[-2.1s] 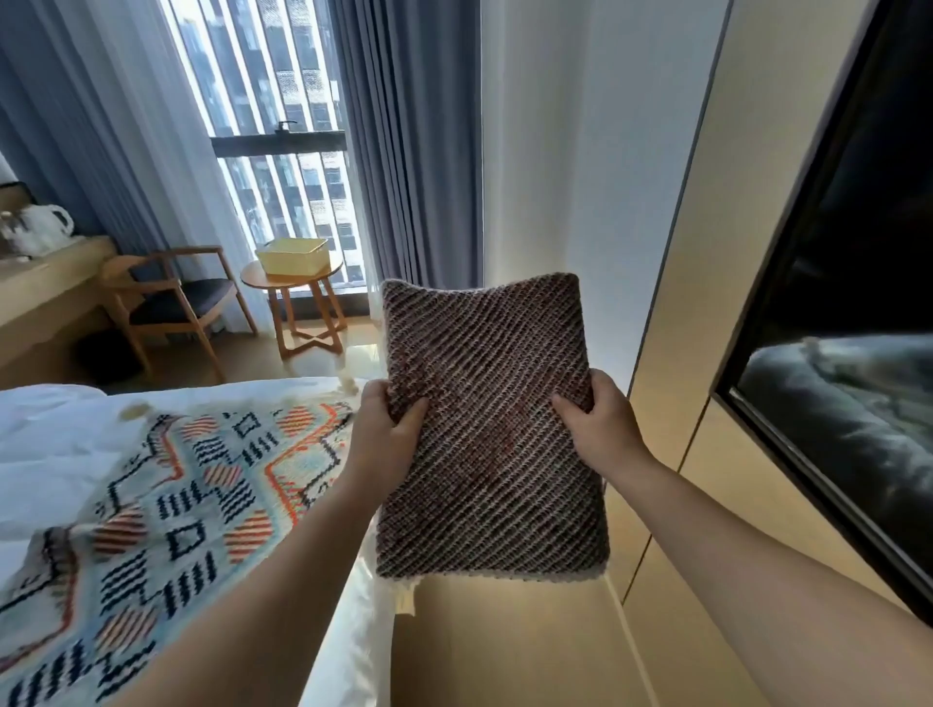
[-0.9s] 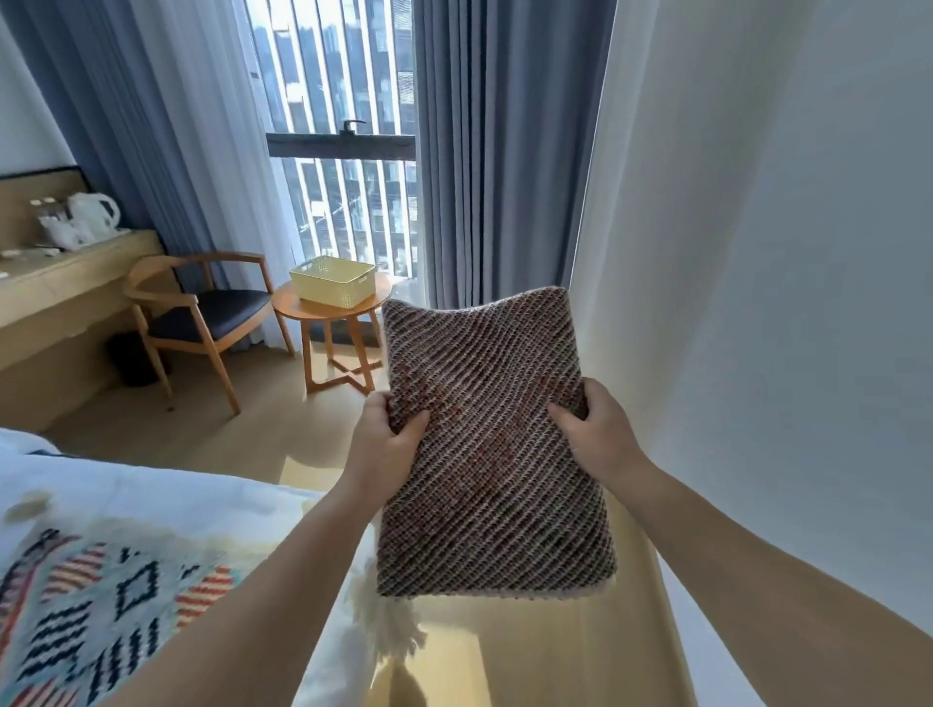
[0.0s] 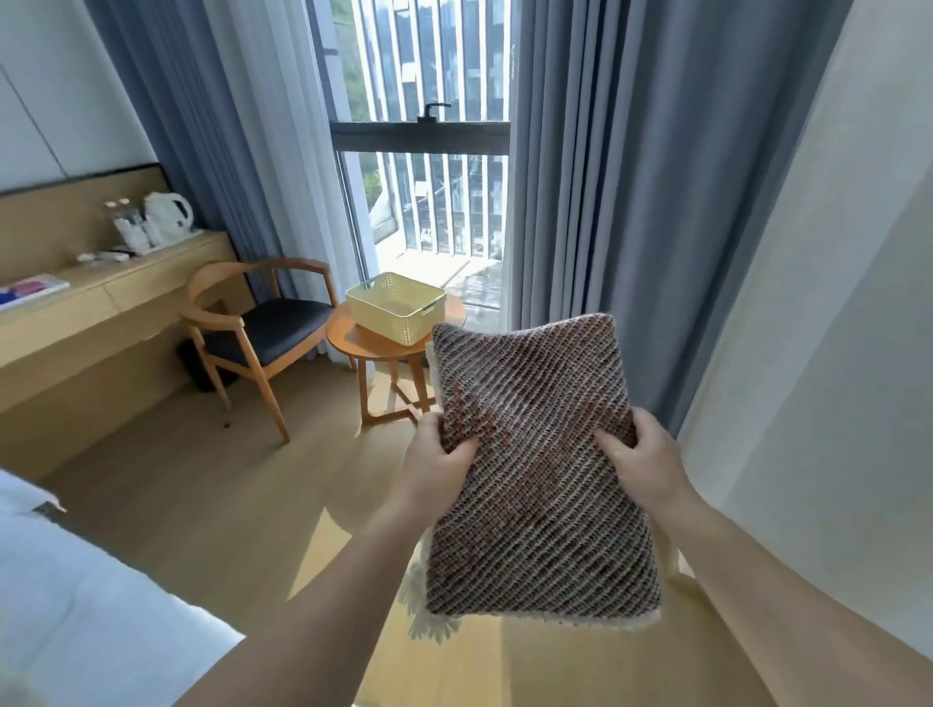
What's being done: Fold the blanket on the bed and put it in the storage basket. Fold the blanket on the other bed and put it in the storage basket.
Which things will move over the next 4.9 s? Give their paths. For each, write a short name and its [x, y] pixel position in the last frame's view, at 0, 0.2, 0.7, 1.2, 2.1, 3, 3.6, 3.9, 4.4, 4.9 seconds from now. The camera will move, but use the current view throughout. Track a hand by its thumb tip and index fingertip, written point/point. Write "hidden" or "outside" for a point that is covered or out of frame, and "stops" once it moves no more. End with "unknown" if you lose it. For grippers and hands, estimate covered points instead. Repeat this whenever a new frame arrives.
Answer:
patterned knit blanket with tassels: [536, 474] [549, 418] [527, 348] [471, 292] [431, 251] [405, 321] [404, 332] stops
left hand: [478, 431]/[466, 413] [504, 373]/[492, 360] [493, 301]/[481, 297] [434, 255]/[424, 248] [406, 216]/[398, 216] [379, 297]/[368, 302] [388, 297]/[376, 295] [387, 311]/[371, 311] [405, 313]/[389, 313] [395, 289]/[388, 290]
right hand: [595, 421]/[601, 405] [600, 362]/[602, 350] [558, 293]/[557, 288] [485, 245]/[484, 240] [442, 210]/[442, 208] [404, 277]/[405, 276] [392, 293]/[384, 284] [389, 303]/[387, 297] [409, 311]/[406, 306] [404, 278]/[403, 283]

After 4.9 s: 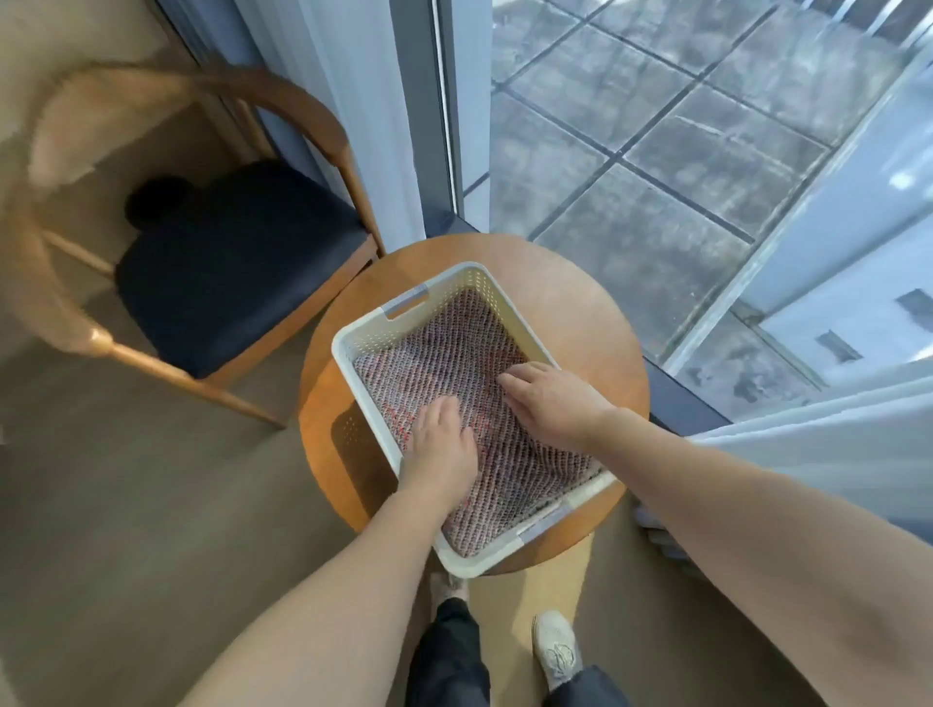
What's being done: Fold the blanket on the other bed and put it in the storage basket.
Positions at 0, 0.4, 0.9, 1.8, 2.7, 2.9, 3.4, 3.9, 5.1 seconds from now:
left hand: [466, 422]/[449, 389] [302, 546]/[258, 490] unknown
right hand: [503, 394]/[501, 382] [407, 456]/[395, 403] unknown

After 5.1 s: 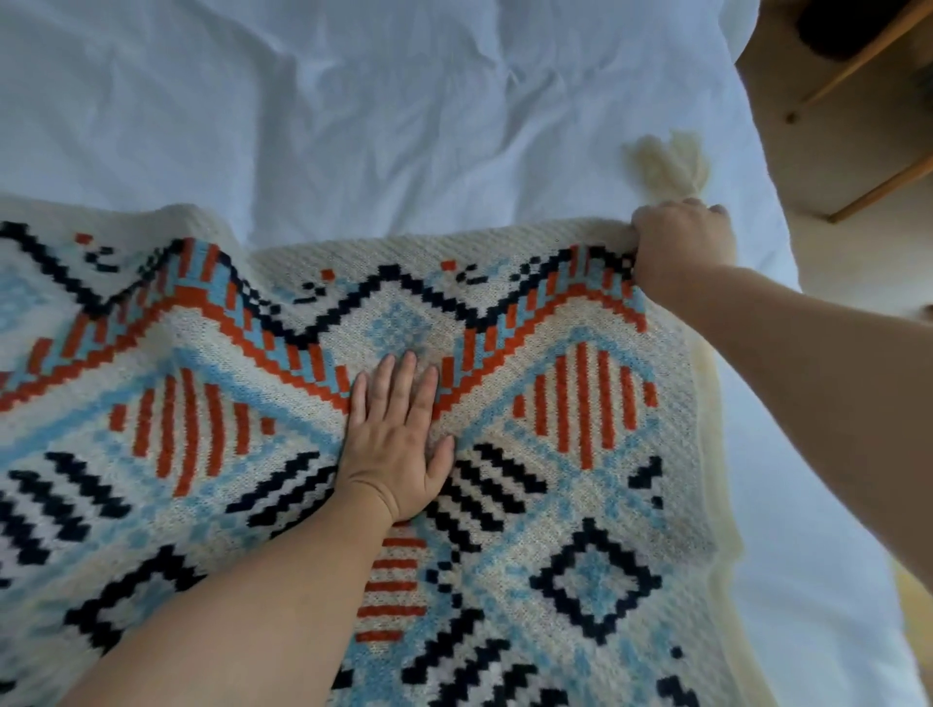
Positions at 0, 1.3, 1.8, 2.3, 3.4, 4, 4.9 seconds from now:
patterned knit blanket with tassels: [219, 510] outside outside outside outside stops
left hand: [446, 431]/[421, 365] [307, 498]/[333, 484] outside outside unknown
right hand: [665, 239]/[647, 241] outside outside outside unknown

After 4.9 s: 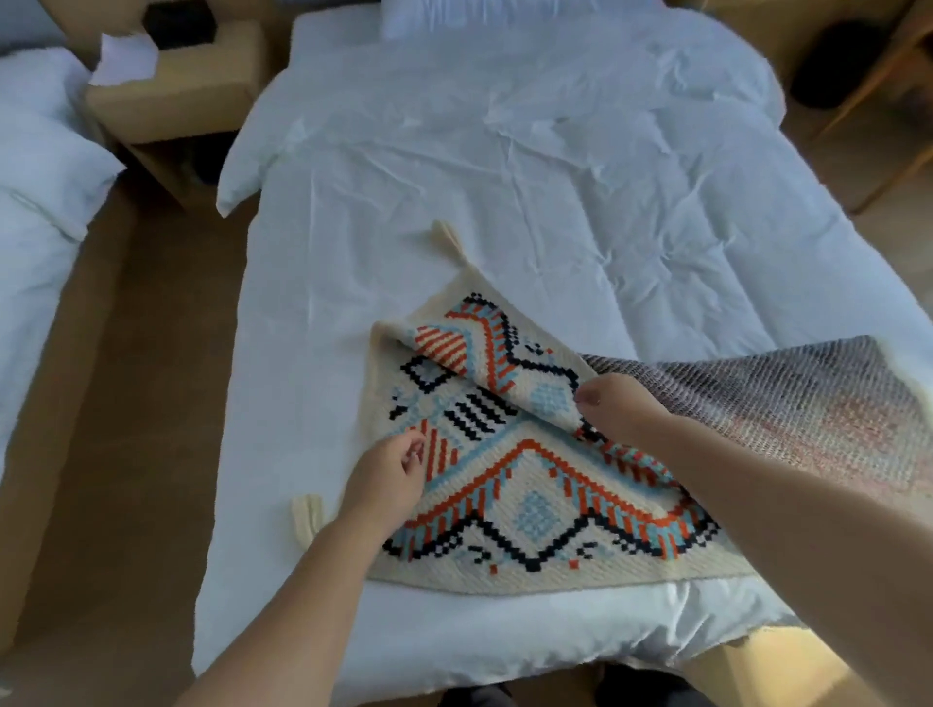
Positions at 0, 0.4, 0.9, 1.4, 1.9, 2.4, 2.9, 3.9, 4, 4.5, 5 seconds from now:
patterned knit blanket with tassels: [641, 459] [591, 460] [598, 447] [618, 449] [617, 457] [625, 455] [615, 466] [613, 455] [617, 464] [607, 473] [614, 480]
left hand: [415, 451]/[424, 432] [387, 412]/[400, 397] [436, 344]/[459, 305] [451, 370]/[484, 379] [406, 387]/[408, 391] [342, 493]/[340, 490] [336, 571]/[333, 558] [574, 557]/[578, 517] [572, 576]/[580, 537] [560, 494]/[542, 453] [664, 407]/[637, 374]
right hand: [588, 401]/[577, 403] [533, 347]/[543, 331] [502, 358]/[495, 361] [495, 418]/[486, 410] [513, 434]/[507, 436] [555, 497]/[539, 505] [537, 576]/[523, 566] [713, 555]/[693, 514] [724, 586]/[703, 561] [612, 499]/[618, 455] [709, 412]/[716, 377]

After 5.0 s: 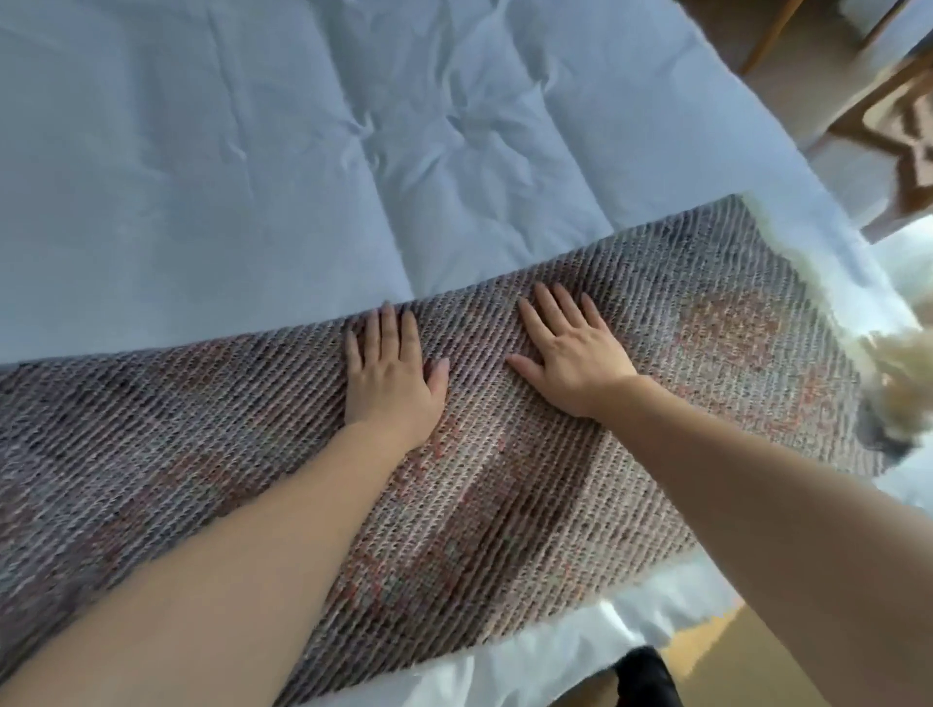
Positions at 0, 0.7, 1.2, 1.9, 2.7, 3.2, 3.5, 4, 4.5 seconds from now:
patterned knit blanket with tassels: [423, 466] [489, 445] [582, 427] [693, 409] outside outside [141, 665] outside outside
left hand: [441, 355]/[400, 306] [750, 396]/[683, 364] [870, 408]/[791, 357] outside unknown
right hand: [507, 351]/[522, 292] [713, 264]/[713, 212] [712, 231]/[695, 191] [886, 108]/[873, 128] unknown

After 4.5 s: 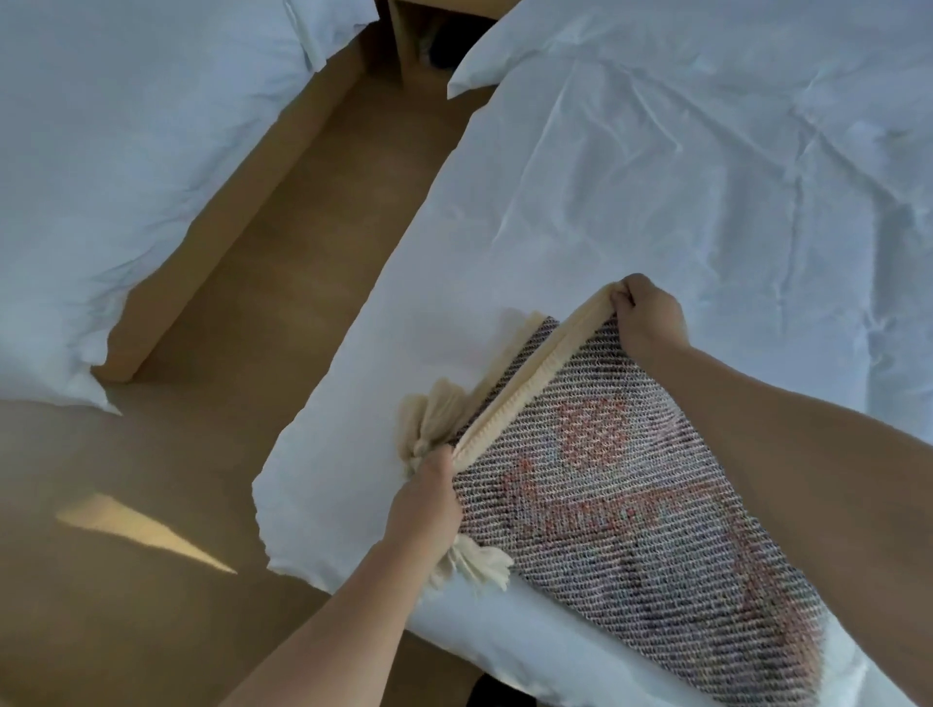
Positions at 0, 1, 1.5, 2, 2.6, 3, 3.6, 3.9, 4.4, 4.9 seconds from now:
patterned knit blanket with tassels: [620, 510] [595, 500] [616, 488] [630, 491] [630, 494] [629, 500] [648, 507] [635, 502] [550, 467] [534, 459]
left hand: [444, 478]/[453, 459] [436, 474]/[455, 430] [609, 514]/[581, 464] [822, 696]/[810, 632] [676, 637]/[685, 590] [745, 626]/[754, 570] [834, 697]/[834, 666] [812, 682]/[769, 658] [482, 499]/[488, 501] [437, 472]/[448, 472]
right hand: [627, 291]/[622, 302] [532, 329]/[543, 303] [615, 398]/[638, 360] [785, 480]/[813, 440] [747, 589]/[784, 563] [780, 634]/[810, 609] [828, 475]/[827, 465] [799, 444]/[797, 439] [581, 331]/[590, 333] [524, 323]/[535, 332]

